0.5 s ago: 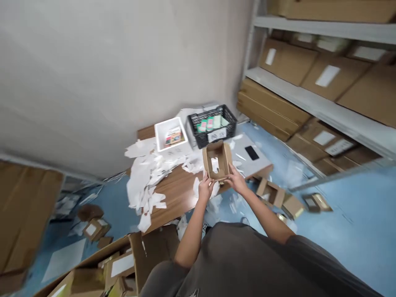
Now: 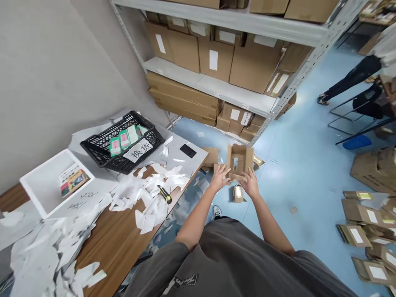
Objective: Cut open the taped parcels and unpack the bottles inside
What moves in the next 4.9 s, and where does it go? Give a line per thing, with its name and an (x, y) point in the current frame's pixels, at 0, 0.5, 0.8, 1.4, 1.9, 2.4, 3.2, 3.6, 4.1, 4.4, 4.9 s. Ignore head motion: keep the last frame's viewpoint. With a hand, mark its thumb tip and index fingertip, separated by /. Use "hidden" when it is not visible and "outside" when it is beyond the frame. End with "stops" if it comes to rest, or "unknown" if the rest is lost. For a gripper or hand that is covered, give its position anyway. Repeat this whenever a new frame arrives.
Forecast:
small open cardboard box: (239, 160) (225, 162) stops
left hand: (227, 178)/(228, 172) (180, 182)/(174, 172) (141, 201)/(130, 194) (170, 168)/(163, 161) (187, 153)/(182, 149) (185, 155)/(180, 151) (139, 210)/(125, 208) outside outside outside outside
right hand: (239, 178)/(239, 174) (201, 173)/(200, 164) (165, 184)/(161, 176) (186, 158)/(184, 151) (191, 150)/(192, 143) (190, 152)/(191, 144) (150, 193)/(142, 185) outside outside outside outside

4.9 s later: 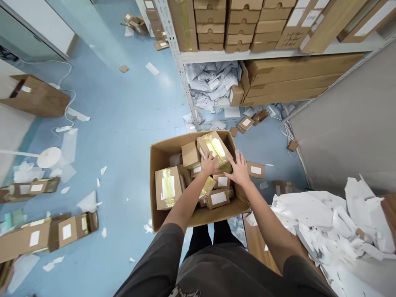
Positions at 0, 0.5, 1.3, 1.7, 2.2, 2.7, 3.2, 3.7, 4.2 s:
yellow-taped cardboard parcel with white labels: (214, 150) (207, 151) (214, 159) (210, 168) (248, 214) outside outside outside outside
left hand: (217, 170)/(216, 155) (210, 174)/(209, 161) (208, 157)/(204, 140) (206, 168)/(200, 149) (244, 208)/(253, 190) outside/(323, 295) outside outside outside
right hand: (225, 172)/(226, 155) (215, 167)/(208, 148) (221, 179)/(214, 164) (219, 190)/(208, 175) (241, 236)/(241, 220) outside/(293, 296) outside outside outside

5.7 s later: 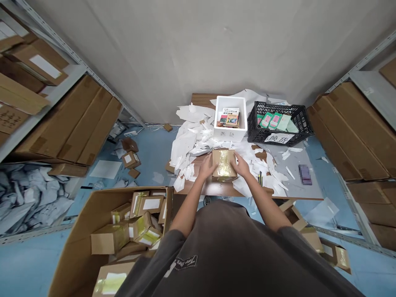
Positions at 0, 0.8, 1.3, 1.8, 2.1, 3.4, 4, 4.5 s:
yellow and black utility knife: (260, 179) (260, 179) (259, 180) (258, 180) (256, 168) (225, 165) (232, 184) (246, 179)
left hand: (218, 165)/(211, 154) (216, 172)/(213, 154) (213, 174)/(213, 151) (218, 179)/(214, 157) (220, 179)/(215, 158) stops
right hand: (231, 162)/(234, 153) (230, 163)/(233, 152) (257, 183)/(259, 175) (258, 181)/(262, 181) (256, 172)/(259, 168) (222, 177)/(224, 164) (229, 191)/(229, 182) (241, 183)/(245, 174)

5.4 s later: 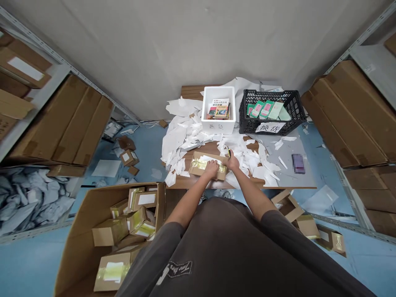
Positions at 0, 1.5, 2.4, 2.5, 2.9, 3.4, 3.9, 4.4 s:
yellow-taped cardboard parcel with white labels: (208, 166) (208, 163) (211, 164) (211, 164) (216, 162) (214, 161) (208, 163) (208, 163)
yellow and black utility knife: (230, 154) (239, 168) (242, 170) (234, 170) (231, 145) (234, 163) (231, 159) (234, 170)
left hand: (216, 180)/(220, 167) (218, 166)/(215, 150) (218, 164)/(215, 153) (215, 165)/(212, 152) (212, 170)/(205, 162) (212, 171)/(216, 171) (219, 180)/(220, 163) (217, 180)/(217, 163)
right hand: (223, 164)/(231, 151) (238, 169)/(237, 169) (235, 171)/(238, 168) (227, 172)/(233, 168) (223, 147)/(231, 144) (225, 169)/(232, 164) (229, 159)/(230, 162) (230, 168)/(234, 171)

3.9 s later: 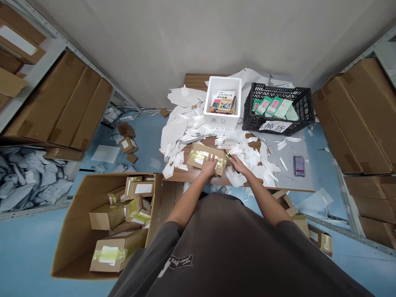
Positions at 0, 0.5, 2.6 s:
yellow and black utility knife: (230, 157) (232, 168) (232, 166)
left hand: (216, 176)/(219, 160) (214, 177)/(216, 159) (211, 162)/(210, 149)
right hand: (228, 157)/(229, 159) (229, 165)/(232, 169) (223, 168)/(230, 166)

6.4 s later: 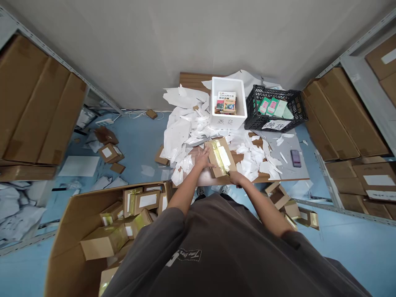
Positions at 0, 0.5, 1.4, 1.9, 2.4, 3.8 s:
yellow and black utility knife: (230, 173) (243, 165) (238, 167) (242, 169) (248, 172) (239, 163)
left hand: (216, 168)/(210, 147) (219, 167)/(210, 150) (223, 174)/(225, 157) (225, 176)/(224, 155) (225, 164)/(223, 148) (221, 167)/(215, 149)
right hand: (228, 180)/(227, 175) (236, 167)/(244, 161) (239, 165)/(238, 169) (239, 167)/(242, 171) (247, 169)/(245, 173) (230, 165)/(237, 161)

